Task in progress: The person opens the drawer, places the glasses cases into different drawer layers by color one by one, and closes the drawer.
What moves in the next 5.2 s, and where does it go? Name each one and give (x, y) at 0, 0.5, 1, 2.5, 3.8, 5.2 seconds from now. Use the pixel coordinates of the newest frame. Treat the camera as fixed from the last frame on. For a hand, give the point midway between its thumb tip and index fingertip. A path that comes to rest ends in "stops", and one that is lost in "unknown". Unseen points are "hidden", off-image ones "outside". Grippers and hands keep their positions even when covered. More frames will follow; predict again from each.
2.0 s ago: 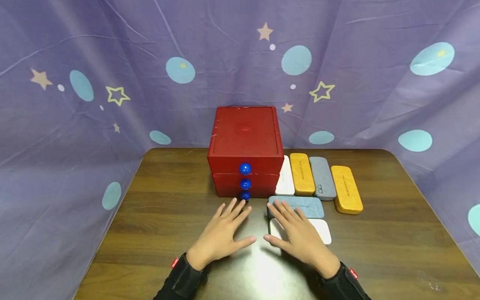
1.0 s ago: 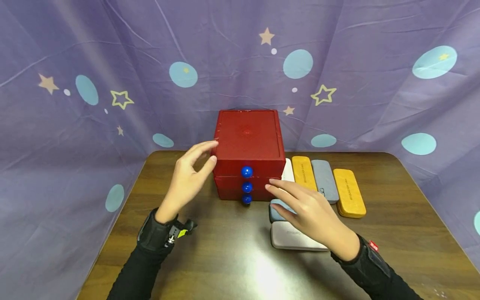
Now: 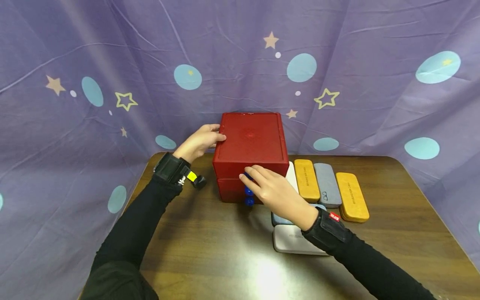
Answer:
red drawer with blue knob: (250, 170) (251, 169) (251, 173) (251, 209) (253, 222) (253, 222)
right hand: (251, 181) (249, 176) (248, 179) (249, 221) (250, 239) (331, 158)

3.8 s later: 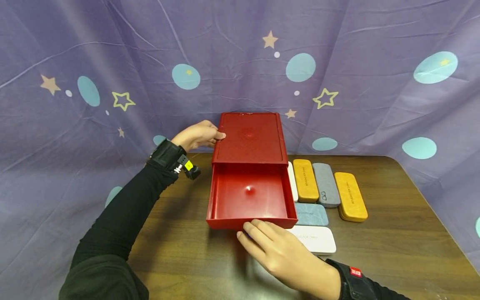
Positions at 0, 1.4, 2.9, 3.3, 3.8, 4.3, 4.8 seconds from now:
right hand: (250, 240) (331, 158) (357, 208) (359, 207) (359, 206) (361, 205) (363, 201)

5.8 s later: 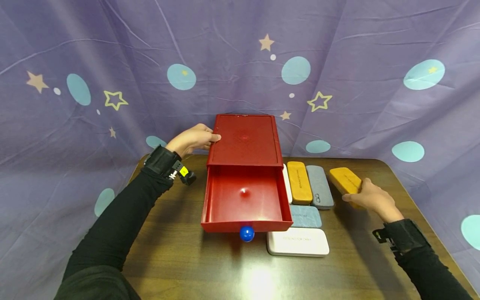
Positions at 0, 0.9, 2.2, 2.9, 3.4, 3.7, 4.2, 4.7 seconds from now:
yellow glasses case: (351, 187) (323, 152) (255, 191) (249, 188) (244, 189) (241, 191) (237, 191) (235, 191)
right hand: (362, 194) (332, 156) (266, 199) (260, 197) (249, 204) (244, 203) (238, 197) (235, 198)

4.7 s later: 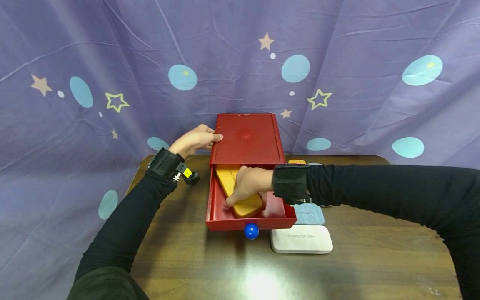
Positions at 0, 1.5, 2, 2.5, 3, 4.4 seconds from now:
yellow glasses case: (239, 189) (227, 191) stops
right hand: (238, 196) (233, 196) (242, 196) (257, 193) (288, 174) (309, 237)

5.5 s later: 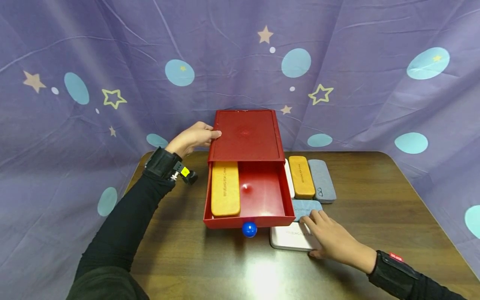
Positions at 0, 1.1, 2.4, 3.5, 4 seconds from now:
white glasses case: (301, 237) (300, 242) (301, 243) (326, 244) (344, 211)
right hand: (310, 241) (309, 248) (313, 251) (336, 243) (352, 214)

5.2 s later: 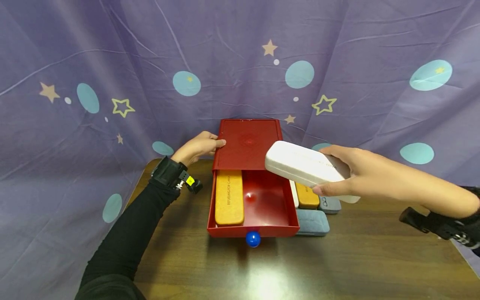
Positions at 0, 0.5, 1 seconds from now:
white glasses case: (311, 170) (291, 176) (283, 181)
right hand: (319, 176) (301, 186) (293, 191)

